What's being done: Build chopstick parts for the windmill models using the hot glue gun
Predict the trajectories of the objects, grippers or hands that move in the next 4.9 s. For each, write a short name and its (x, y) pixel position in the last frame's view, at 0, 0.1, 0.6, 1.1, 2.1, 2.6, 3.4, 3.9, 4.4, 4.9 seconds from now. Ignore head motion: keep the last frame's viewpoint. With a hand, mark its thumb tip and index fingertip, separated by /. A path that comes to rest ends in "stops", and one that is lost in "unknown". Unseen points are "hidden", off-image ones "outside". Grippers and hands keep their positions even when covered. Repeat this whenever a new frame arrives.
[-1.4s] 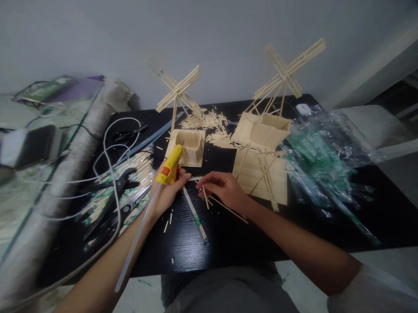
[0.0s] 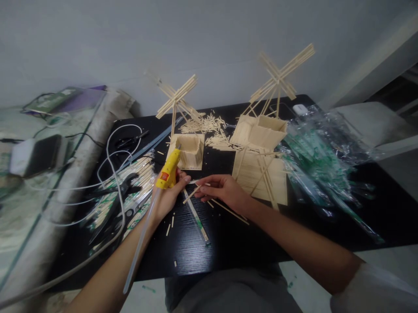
yellow hot glue gun: (168, 169) (169, 169) (168, 170) (173, 174) (170, 169) (174, 173) (174, 180) (179, 178) (178, 176) (179, 183)
cut length of wooden chopstick: (192, 194) (193, 194) (203, 175) (197, 186) (192, 186) (196, 188) (200, 181) stops
left hand: (191, 176)/(180, 173) (191, 176)/(180, 174) (192, 177)/(183, 173) (197, 185)/(188, 181) (193, 182)/(182, 177) (198, 186)/(188, 182) (201, 189)/(188, 182) (193, 180)/(188, 181) (203, 191)/(189, 180) (201, 193)/(190, 183)
right hand: (199, 190)/(197, 184) (199, 192)/(198, 184) (199, 187)/(199, 188) (196, 196)/(195, 202) (195, 200)/(200, 196) (196, 199)/(198, 195) (202, 188)/(203, 181) (202, 186)/(206, 183) stops

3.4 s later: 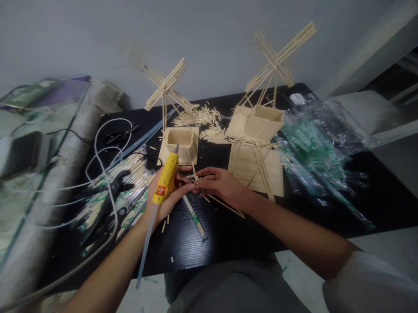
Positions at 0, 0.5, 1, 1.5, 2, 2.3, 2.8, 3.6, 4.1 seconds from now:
yellow hot glue gun: (166, 177) (172, 174) (170, 171) (172, 179) (175, 183) (176, 185) (176, 187) (177, 189) (173, 177)
cut length of wooden chopstick: (195, 176) (195, 173) (196, 174) (195, 173) (196, 173) (196, 174) (197, 173) (197, 173) (199, 168)
left hand: (195, 184)/(182, 177) (186, 176)/(182, 176) (198, 187)/(183, 175) (196, 189)/(184, 179) (196, 190)/(185, 178) (196, 191)/(184, 181) (196, 191)/(182, 185) (195, 191)/(183, 185) (190, 183)/(176, 175)
right hand: (196, 183)/(198, 176) (196, 182)/(201, 178) (197, 181)/(202, 178) (195, 183)/(202, 178) (194, 184)/(204, 178) (193, 185)/(204, 178) (195, 184)/(204, 178) (194, 184)/(204, 178) (196, 179)/(210, 174)

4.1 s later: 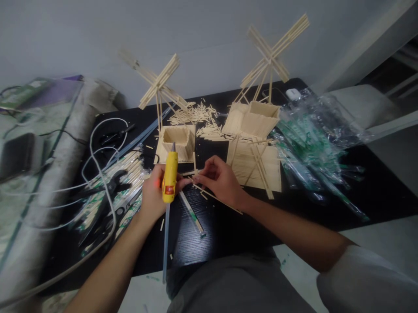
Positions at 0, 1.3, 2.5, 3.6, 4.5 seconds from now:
yellow hot glue gun: (170, 176) (163, 127) (163, 131) stops
black cutting pliers: (108, 195) hidden hidden (151, 172) (186, 174)
left hand: (187, 181)/(173, 174) (166, 133)/(150, 134) unknown
right hand: (192, 177)/(207, 171) (197, 172)/(210, 168) (191, 181)/(206, 175) (192, 177)/(202, 167) (195, 174)/(197, 169)

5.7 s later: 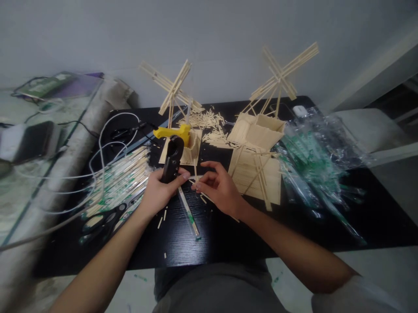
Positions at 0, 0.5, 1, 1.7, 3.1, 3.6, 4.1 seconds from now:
black cutting pliers: (173, 158) (180, 162) (179, 161) (177, 161) (182, 169) (183, 174) (188, 177)
cut length of wooden chopstick: (195, 175) (190, 180) (191, 177) (190, 179) (202, 164) (199, 166) (198, 169)
left hand: (189, 174)/(183, 177) (196, 186)/(187, 184) (196, 185)/(187, 184) (194, 181)/(185, 182) (178, 177)/(178, 166) (180, 181)/(182, 169) (182, 185)/(181, 177)
right hand: (194, 184)/(201, 166) (190, 192)/(197, 186) (188, 198)/(186, 194) (188, 193)/(191, 196) (204, 175)/(204, 185) (203, 177)/(204, 187) (203, 179)/(205, 189)

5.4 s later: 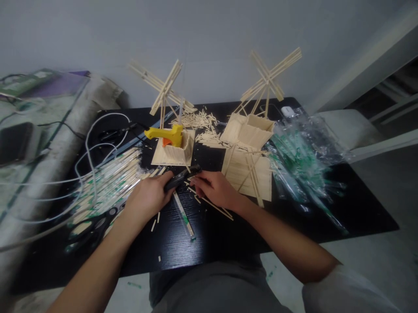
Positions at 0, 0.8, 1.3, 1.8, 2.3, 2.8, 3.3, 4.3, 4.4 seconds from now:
black cutting pliers: (178, 178) (174, 179) (175, 184) (170, 168) (164, 164) (165, 164) (162, 163) (159, 165) (160, 166)
cut length of wooden chopstick: (189, 171) (188, 172) (191, 177) (191, 173) (185, 185) (183, 186) stops
left hand: (172, 186)/(169, 183) (179, 178)/(166, 188) (182, 183)/(169, 195) (174, 173)/(164, 181) (180, 176)/(176, 178) stops
right hand: (192, 179)/(193, 189) (195, 181)/(199, 179) (190, 188)/(187, 174) (191, 184)/(187, 170) (189, 196)/(180, 187) (187, 194)/(188, 183) (186, 197)/(182, 199) (185, 189)/(183, 186) (184, 190)/(184, 186)

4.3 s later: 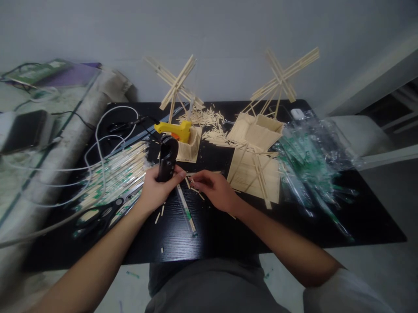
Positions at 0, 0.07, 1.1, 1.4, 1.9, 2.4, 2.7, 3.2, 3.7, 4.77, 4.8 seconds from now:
black cutting pliers: (167, 159) (168, 160) (188, 180) (187, 180) (185, 175) (185, 168) (187, 172) (189, 174) (186, 177) (184, 173) (184, 173)
cut length of wooden chopstick: (188, 183) (188, 183) (197, 183) (197, 184) (197, 177) (203, 171) (203, 173) (203, 170) (200, 170) hidden hidden
left hand: (186, 173)/(181, 175) (186, 173)/(181, 176) (197, 190)/(193, 169) (196, 189)/(193, 170) (194, 187)/(188, 166) (177, 176)/(176, 165) (180, 180)/(179, 170) (182, 183)/(176, 179) (176, 184)/(174, 183) (188, 173)/(176, 182) (188, 173)/(177, 182)
right hand: (191, 184)/(189, 181) (190, 186)/(190, 181) (194, 184)/(196, 174) (194, 185)/(196, 176) (194, 182)/(202, 169) (202, 173)/(212, 163) (204, 174)/(213, 165) (204, 174)/(214, 166) (201, 176)/(212, 168) (199, 172)/(200, 174) (199, 172)/(200, 174)

